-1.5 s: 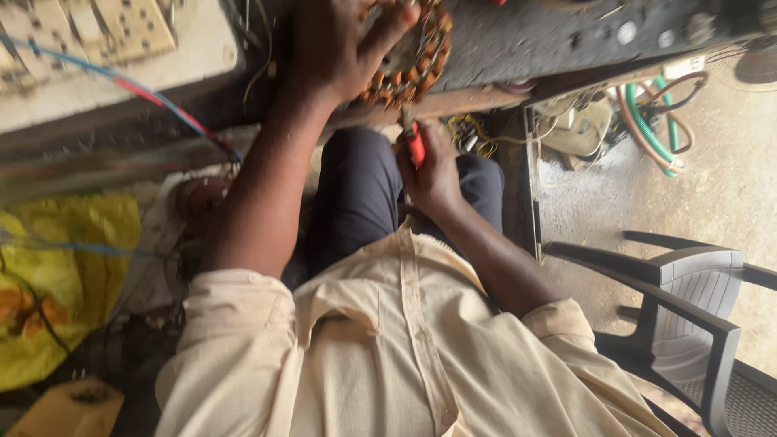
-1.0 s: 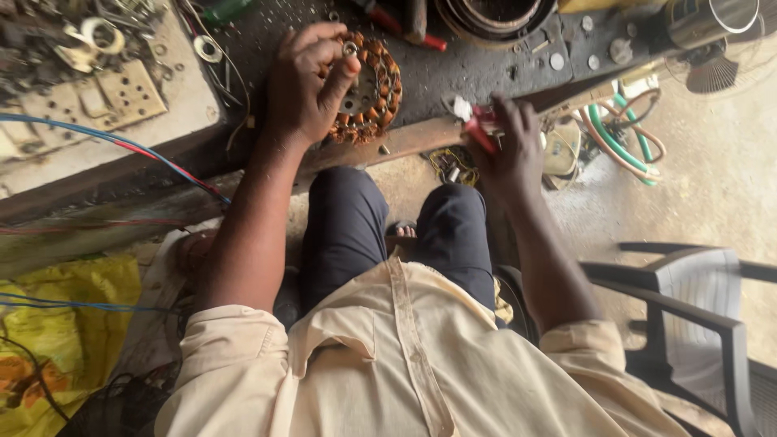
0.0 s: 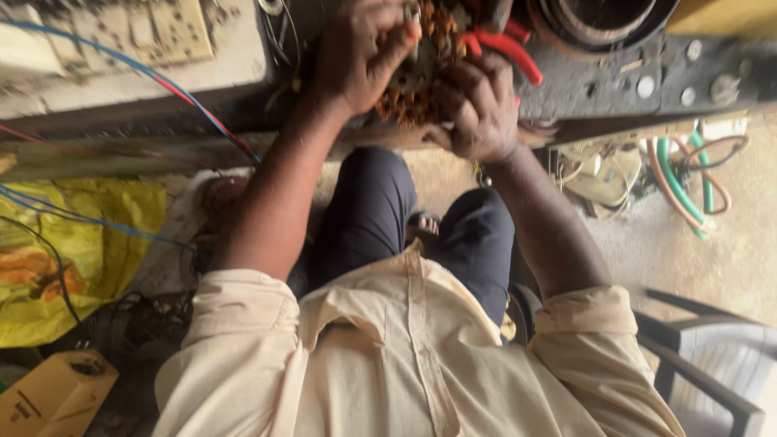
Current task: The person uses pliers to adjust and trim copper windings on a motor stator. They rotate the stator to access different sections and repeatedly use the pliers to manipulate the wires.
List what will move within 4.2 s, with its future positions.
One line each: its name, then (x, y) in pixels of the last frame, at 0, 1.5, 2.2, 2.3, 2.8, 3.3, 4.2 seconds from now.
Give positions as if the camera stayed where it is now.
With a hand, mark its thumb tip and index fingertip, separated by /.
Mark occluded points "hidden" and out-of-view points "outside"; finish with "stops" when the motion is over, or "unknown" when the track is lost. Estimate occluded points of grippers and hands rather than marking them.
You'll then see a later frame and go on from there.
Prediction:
copper-wound motor stator with shaft: (413, 67) (407, 53) (410, 50) (411, 47) (410, 50) (416, 50) (417, 50)
left hand: (412, 37)/(403, 44) (429, 102)/(415, 70) (429, 89)/(414, 75) (427, 89)/(413, 76) (425, 84)/(412, 80) (422, 116)/(417, 89) (418, 124)/(420, 94)
right hand: (418, 124)/(439, 80) (427, 83)/(439, 59) (430, 90)/(445, 59) (429, 91)/(445, 59) (429, 89)/(446, 59) (433, 93)/(450, 67) (436, 93)/(451, 66)

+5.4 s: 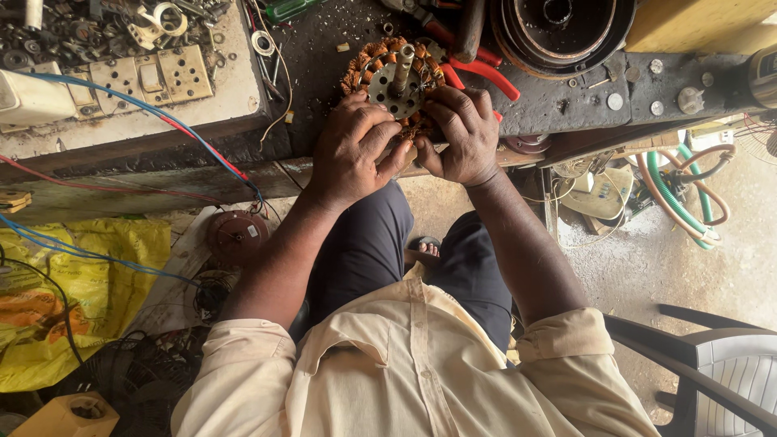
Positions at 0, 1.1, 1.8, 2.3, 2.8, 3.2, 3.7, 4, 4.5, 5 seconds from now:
left hand: (408, 142)/(397, 126) (395, 159)/(398, 118) (389, 150)/(392, 123) (396, 144)/(392, 131) (392, 136)/(390, 128) (392, 147)/(391, 126) (393, 145)/(344, 57) (395, 141)/(346, 49) (393, 138)/(331, 39) (385, 130)/(334, 41)

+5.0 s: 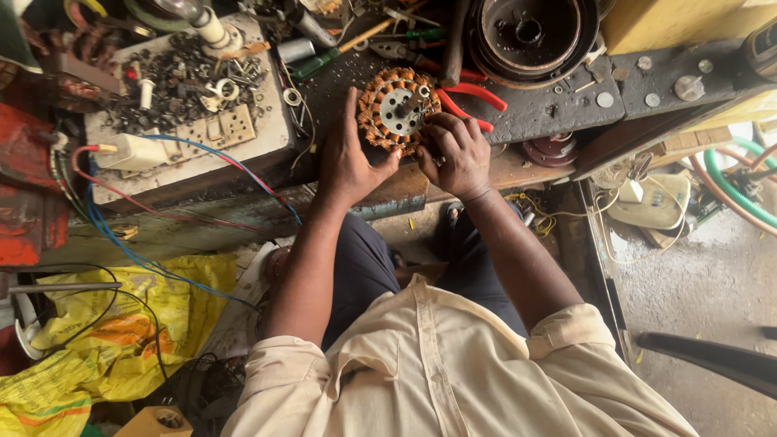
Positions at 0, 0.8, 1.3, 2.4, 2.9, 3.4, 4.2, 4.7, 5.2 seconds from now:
left hand: (396, 150)/(348, 86) (395, 155)/(355, 99) (396, 161)/(357, 105) (401, 159)/(363, 103) (400, 152)/(362, 90) (396, 155)/(364, 99) (393, 152)/(366, 97) (389, 151)/(366, 98) (383, 160)/(369, 102)
right hand: (421, 144)/(429, 122) (418, 149)/(426, 129) (421, 156)/(432, 138) (426, 154)/(435, 134) (427, 146)/(432, 127) (419, 150)/(430, 129) (426, 161)/(429, 133) (416, 154)/(424, 135) (416, 158)/(427, 139)

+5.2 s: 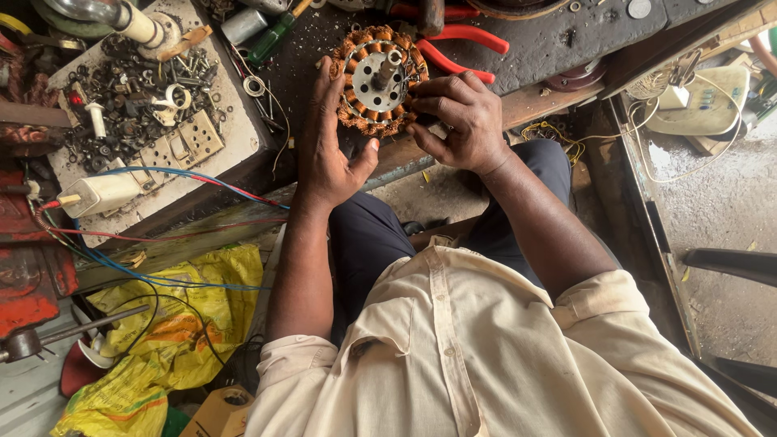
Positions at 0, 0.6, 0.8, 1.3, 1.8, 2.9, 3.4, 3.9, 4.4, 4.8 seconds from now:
left hand: (371, 137)/(336, 76) (363, 137)/(339, 75) (363, 137)/(340, 74) (365, 132)/(349, 79) (373, 138)/(351, 84) (351, 130)/(352, 95) (355, 133)/(350, 105) (361, 129)/(350, 104) (347, 124)/(350, 87) (352, 128)/(350, 92)
right hand: (407, 127)/(414, 103) (381, 135)/(418, 94) (384, 132)/(415, 93) (395, 129)/(416, 97) (392, 130)/(418, 95) (391, 129)/(417, 92) (392, 132)/(417, 95) (398, 126)/(418, 89) stops

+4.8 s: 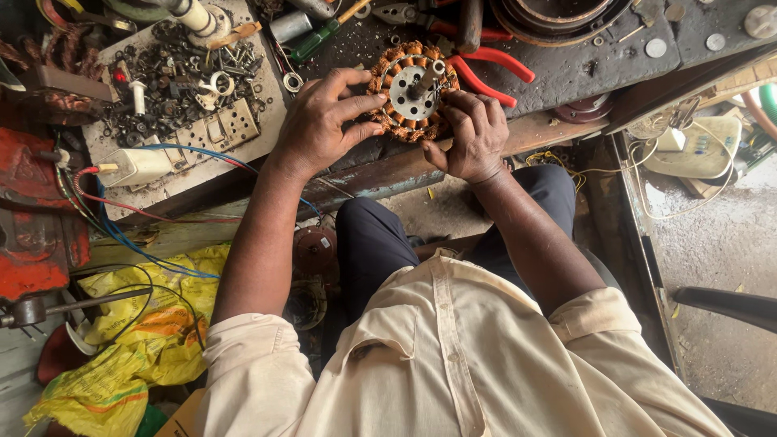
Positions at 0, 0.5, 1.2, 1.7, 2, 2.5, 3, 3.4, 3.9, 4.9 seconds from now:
left hand: (380, 134)/(382, 100) (388, 137)/(374, 112) (382, 144)/(383, 119) (380, 143)/(384, 118) (379, 141)/(382, 119) (384, 142)/(379, 119) (374, 136)/(378, 111) (379, 137)/(376, 119) (377, 141)/(373, 94) (406, 134)/(371, 109)

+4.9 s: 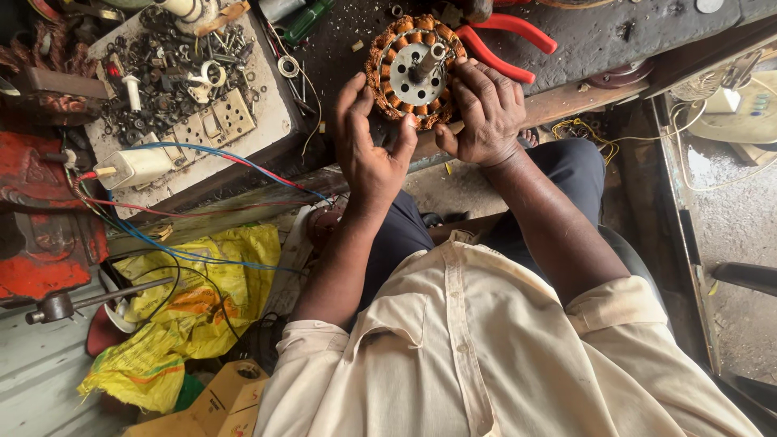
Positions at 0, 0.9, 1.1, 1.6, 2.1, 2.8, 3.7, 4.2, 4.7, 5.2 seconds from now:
copper-wound motor stator with shaft: (415, 73) (416, 72) (414, 69) (418, 73) (417, 75) (414, 78) (406, 82) (375, 28) (368, 25) (368, 26)
left hand: (410, 117)/(371, 91) (409, 113)/(373, 91) (405, 112)/(373, 94) (405, 106)/(366, 81) (401, 106)/(364, 57) (396, 101)/(362, 55) (419, 124)/(382, 77) (335, 13)/(347, 33) (303, 10)/outside (313, 13)/(349, 10)
right hand: (435, 120)/(456, 76) (437, 118)/(456, 76) (435, 114)/(454, 71) (439, 119)/(458, 77) (439, 121)/(458, 80) (436, 120)/(455, 80) (450, 116)/(471, 69) (450, 119)/(461, 83) (447, 116)/(457, 82) (446, 115)/(454, 83)

